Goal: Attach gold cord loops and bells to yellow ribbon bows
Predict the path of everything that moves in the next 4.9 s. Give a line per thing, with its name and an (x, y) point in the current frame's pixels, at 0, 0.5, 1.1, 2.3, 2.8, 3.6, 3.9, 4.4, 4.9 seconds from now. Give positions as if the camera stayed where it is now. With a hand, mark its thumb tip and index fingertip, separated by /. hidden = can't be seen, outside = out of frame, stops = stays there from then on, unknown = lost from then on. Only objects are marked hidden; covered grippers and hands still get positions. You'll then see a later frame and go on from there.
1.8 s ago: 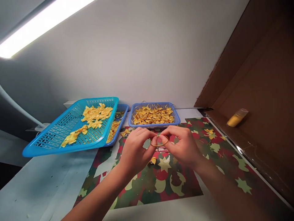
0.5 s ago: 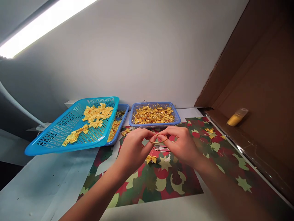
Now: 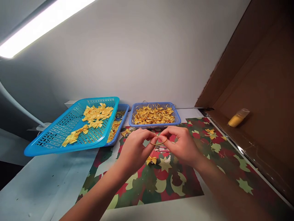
gold cord loop: (158, 141) (161, 140) (161, 138) (158, 140) (153, 142) (141, 147) (141, 148) (139, 149) (145, 162)
left hand: (158, 139)/(157, 141) (158, 139)/(157, 139) (157, 138)/(157, 138) (158, 137)/(157, 139) (152, 142)/(151, 145) (144, 152)/(144, 156) (144, 152)/(143, 157) (143, 152)/(142, 159) (149, 160)/(148, 165)
right hand: (160, 136)/(159, 141) (161, 136)/(159, 141) (160, 136)/(157, 139) (160, 137)/(158, 141) (157, 141)/(155, 144) (157, 144)/(158, 143) (154, 143)/(157, 141) (155, 145)/(155, 144) (151, 161)/(150, 162)

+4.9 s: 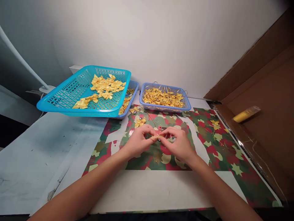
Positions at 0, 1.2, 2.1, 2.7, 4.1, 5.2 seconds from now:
gold cord loop: (155, 137) (163, 141) (163, 141) (162, 142) (166, 141) (164, 145)
yellow ribbon bow with bell: (158, 138) (160, 135) (160, 131) (160, 132) (164, 145) (162, 140)
left hand: (160, 135)/(158, 140) (157, 139)/(161, 132) (160, 137)/(161, 138) (160, 137)/(160, 140) (163, 145)/(160, 148) (165, 142)/(163, 144)
right hand: (161, 137)/(160, 138) (165, 136)/(164, 142) (165, 136)/(161, 138) (165, 137)/(162, 139) (168, 141)/(167, 144) (168, 140)/(165, 143)

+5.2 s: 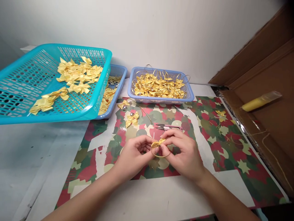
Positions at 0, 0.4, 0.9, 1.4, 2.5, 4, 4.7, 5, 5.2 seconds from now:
gold cord loop: (161, 152) (159, 153) (155, 155) (155, 152) (154, 142) (144, 142) (144, 140) (141, 149) (141, 153)
yellow ribbon bow with bell: (158, 143) (158, 142) (156, 145) (155, 144) (155, 144) (150, 138) (151, 137) (151, 145) (152, 148)
left hand: (161, 148)/(160, 148) (159, 147)/(159, 148) (159, 148)/(157, 152) (159, 146)/(156, 150) (153, 147)/(153, 151) (151, 137)/(149, 141) (152, 137)/(146, 143) (152, 143)/(144, 148) (153, 148)/(145, 151)
right hand: (165, 145)/(162, 150) (164, 146)/(161, 152) (162, 147)/(160, 152) (162, 146)/(160, 150) (162, 148)/(155, 142) (164, 149)/(160, 155) (167, 159)/(162, 167) (164, 146)/(161, 155) (167, 139)/(164, 147)

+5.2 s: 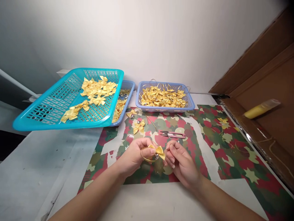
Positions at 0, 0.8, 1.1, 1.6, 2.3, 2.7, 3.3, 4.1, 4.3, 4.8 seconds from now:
gold cord loop: (148, 155) (155, 153) (158, 160) (163, 163) (154, 147) (151, 147) (159, 160) (160, 163) stops
left hand: (159, 151)/(152, 154) (163, 149)/(156, 155) (164, 152)/(158, 156) (165, 156)/(162, 158) (161, 147)/(154, 152) (161, 148)/(153, 152) (160, 151)/(157, 155) (158, 153)/(156, 157) stops
right hand: (171, 144)/(168, 151) (174, 148)/(170, 151) (164, 159)/(167, 157) (164, 155)/(166, 160) (175, 150)/(170, 148) (170, 144)/(167, 145) (174, 152)/(169, 155) (172, 153)/(167, 155) stops

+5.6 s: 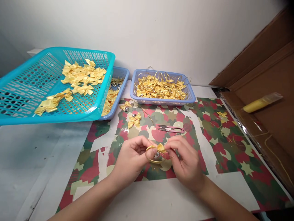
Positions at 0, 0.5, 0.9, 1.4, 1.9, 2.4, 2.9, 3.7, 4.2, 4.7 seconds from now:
gold cord loop: (155, 156) (151, 146) (151, 143) (148, 141) (150, 142) (150, 142) (148, 142) (151, 147) (159, 160) (163, 151)
right hand: (171, 147)/(164, 152) (171, 147)/(165, 151) (170, 147)/(163, 152) (169, 148)/(162, 153) (169, 148)/(162, 152) (168, 148)/(162, 151) (168, 148)/(161, 151) (160, 148)/(159, 148) (161, 150)/(158, 153) (165, 154)/(159, 147)

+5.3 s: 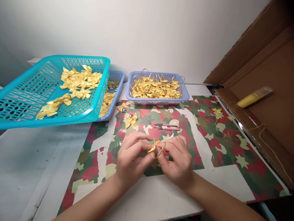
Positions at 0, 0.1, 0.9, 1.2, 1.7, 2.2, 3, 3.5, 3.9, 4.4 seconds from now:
gold cord loop: (161, 150) (161, 151) (147, 140) (148, 141) (151, 143) (148, 138) (149, 143) (151, 146) stops
yellow ribbon bow with bell: (154, 147) (154, 146) (151, 139) (151, 139) (152, 141) (151, 138) (150, 138) (152, 139) stops
left hand: (153, 148)/(155, 152) (154, 147)/(155, 151) (153, 139)/(148, 144) (154, 139)/(149, 145) (153, 142)/(150, 146) (153, 137)/(148, 142) (152, 143)/(150, 139) (153, 142)/(153, 142) (152, 143)/(152, 142) (152, 144)/(150, 143)
right hand: (162, 147)/(158, 150) (163, 149)/(159, 154) (167, 142)/(162, 144) (172, 143)/(168, 145) (174, 147)/(171, 150) (164, 158)/(161, 163) (158, 144)/(155, 147) (160, 144)/(157, 150) stops

